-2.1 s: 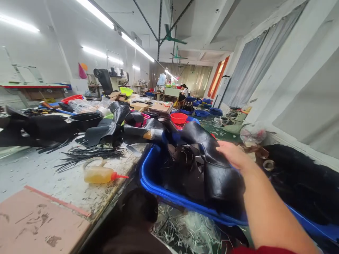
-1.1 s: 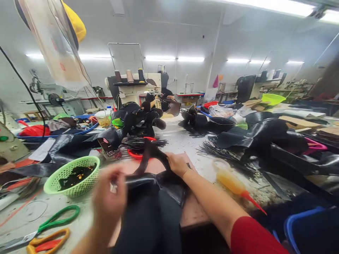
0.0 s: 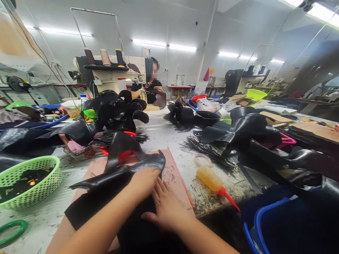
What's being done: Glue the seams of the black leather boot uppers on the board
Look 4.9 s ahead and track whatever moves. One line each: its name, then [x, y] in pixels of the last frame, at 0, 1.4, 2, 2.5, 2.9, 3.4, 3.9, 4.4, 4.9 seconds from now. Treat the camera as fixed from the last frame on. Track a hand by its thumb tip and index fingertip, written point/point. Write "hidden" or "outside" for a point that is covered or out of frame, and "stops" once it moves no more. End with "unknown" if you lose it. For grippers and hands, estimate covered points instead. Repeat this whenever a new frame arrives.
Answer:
black leather boot upper: [122, 187] [123, 177] [123, 175] [123, 176] [123, 176] [123, 176] [123, 178] [123, 179] [121, 181]
yellow glue bottle with red nozzle: [211, 181] [188, 150] [181, 149] [182, 150] [182, 151] [180, 156] [185, 164] [187, 173] [187, 184]
left hand: [154, 179]/[156, 178] [157, 202]/[156, 168] [156, 205]/[157, 169] unknown
right hand: [141, 219]/[149, 182] [185, 150]/[189, 148] [178, 150]/[183, 149] [179, 150]/[183, 150] [179, 152]/[184, 151] [178, 156]/[183, 155] [182, 164]/[187, 162] [184, 173]/[189, 170] [184, 185]/[189, 181]

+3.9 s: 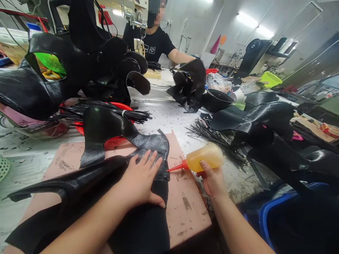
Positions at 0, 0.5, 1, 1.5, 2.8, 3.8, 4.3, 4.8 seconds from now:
black leather boot upper: [111, 171] [111, 174] [107, 177] hidden outside outside [106, 234] [118, 223]
yellow glue bottle with red nozzle: [203, 159] [206, 171] [209, 189] [214, 205] [243, 202] [244, 198] [248, 196] [240, 190]
right hand: [201, 160]/[202, 155] [204, 173]/[204, 165] [206, 191]/[206, 181] [213, 211]/[211, 194] [248, 192]/[224, 183] [250, 191]/[224, 180] [254, 191]/[227, 182] [246, 187]/[224, 178]

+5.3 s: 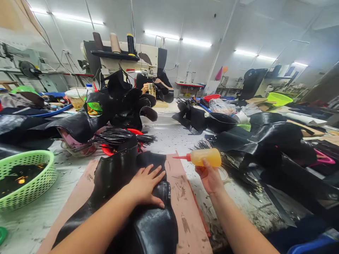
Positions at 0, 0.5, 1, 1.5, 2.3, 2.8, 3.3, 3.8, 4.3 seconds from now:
black leather boot upper: [130, 198] [130, 184] [129, 183] [129, 184] [130, 187] [130, 188] [130, 192] stops
yellow glue bottle with red nozzle: [204, 158] [189, 148] [188, 148] [188, 152] [193, 163] [194, 166] [198, 176] [204, 189] [213, 201]
right hand: [203, 160]/[203, 156] [186, 148]/[189, 147] [185, 148]/[188, 148] [186, 152]/[188, 151] [191, 162]/[193, 162] [191, 167]/[195, 165] [195, 178]/[199, 174] [201, 191]/[204, 184] [211, 204]/[214, 189]

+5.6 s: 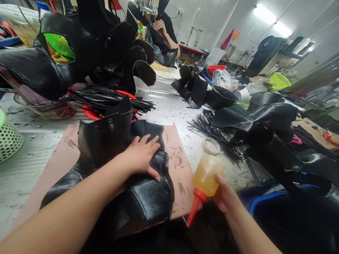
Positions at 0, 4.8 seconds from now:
yellow glue bottle with red nozzle: [207, 178] [221, 175]

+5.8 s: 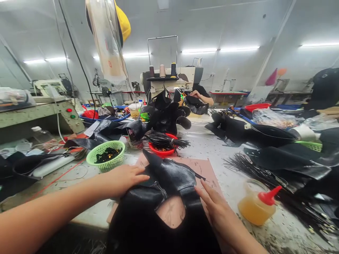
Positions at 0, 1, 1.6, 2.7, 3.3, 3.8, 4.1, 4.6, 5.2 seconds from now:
black leather boot upper: [164, 198] [166, 175] [166, 177] [164, 173] [165, 173] [165, 174] stops
yellow glue bottle with red nozzle: [257, 207] [257, 207] [255, 196] [222, 155] [222, 155] [223, 156] [221, 158] [222, 164] [227, 175]
left hand: [130, 185]/[149, 179] [190, 195]/[194, 186] [195, 185]/[193, 168] [193, 198]/[191, 170] stops
right hand: [211, 206]/[194, 189] [154, 225]/[152, 213] [250, 195]/[239, 191] [219, 156]/[224, 154] [220, 156]/[223, 156] [221, 156]/[224, 157] [220, 157]/[221, 159] [221, 163]/[224, 164] [225, 174]/[230, 174]

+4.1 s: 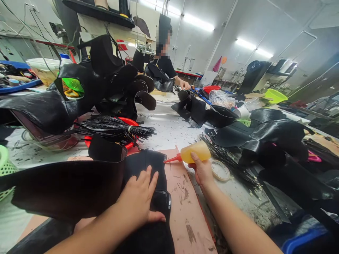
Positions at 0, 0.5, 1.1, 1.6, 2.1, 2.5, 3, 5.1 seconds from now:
black leather boot upper: [115, 196] [113, 197] [115, 199] [114, 203] [114, 204] [115, 202] [115, 202] outside
yellow glue bottle with red nozzle: [194, 153] [196, 162] [202, 177] [205, 187] [208, 205] [216, 218] [220, 228] outside
left hand: [164, 217]/[157, 174] [164, 218]/[158, 173] [165, 216]/[158, 173] [164, 235]/[159, 174] [164, 237]/[160, 174] [164, 237]/[160, 173] [164, 235]/[160, 173] outside/[9, 200]
right hand: [192, 152]/[191, 152] [194, 161]/[195, 159] [201, 176]/[202, 171] [203, 188]/[205, 179] [207, 206]/[206, 187] [215, 221]/[212, 202] [219, 234]/[213, 204] outside/[131, 244]

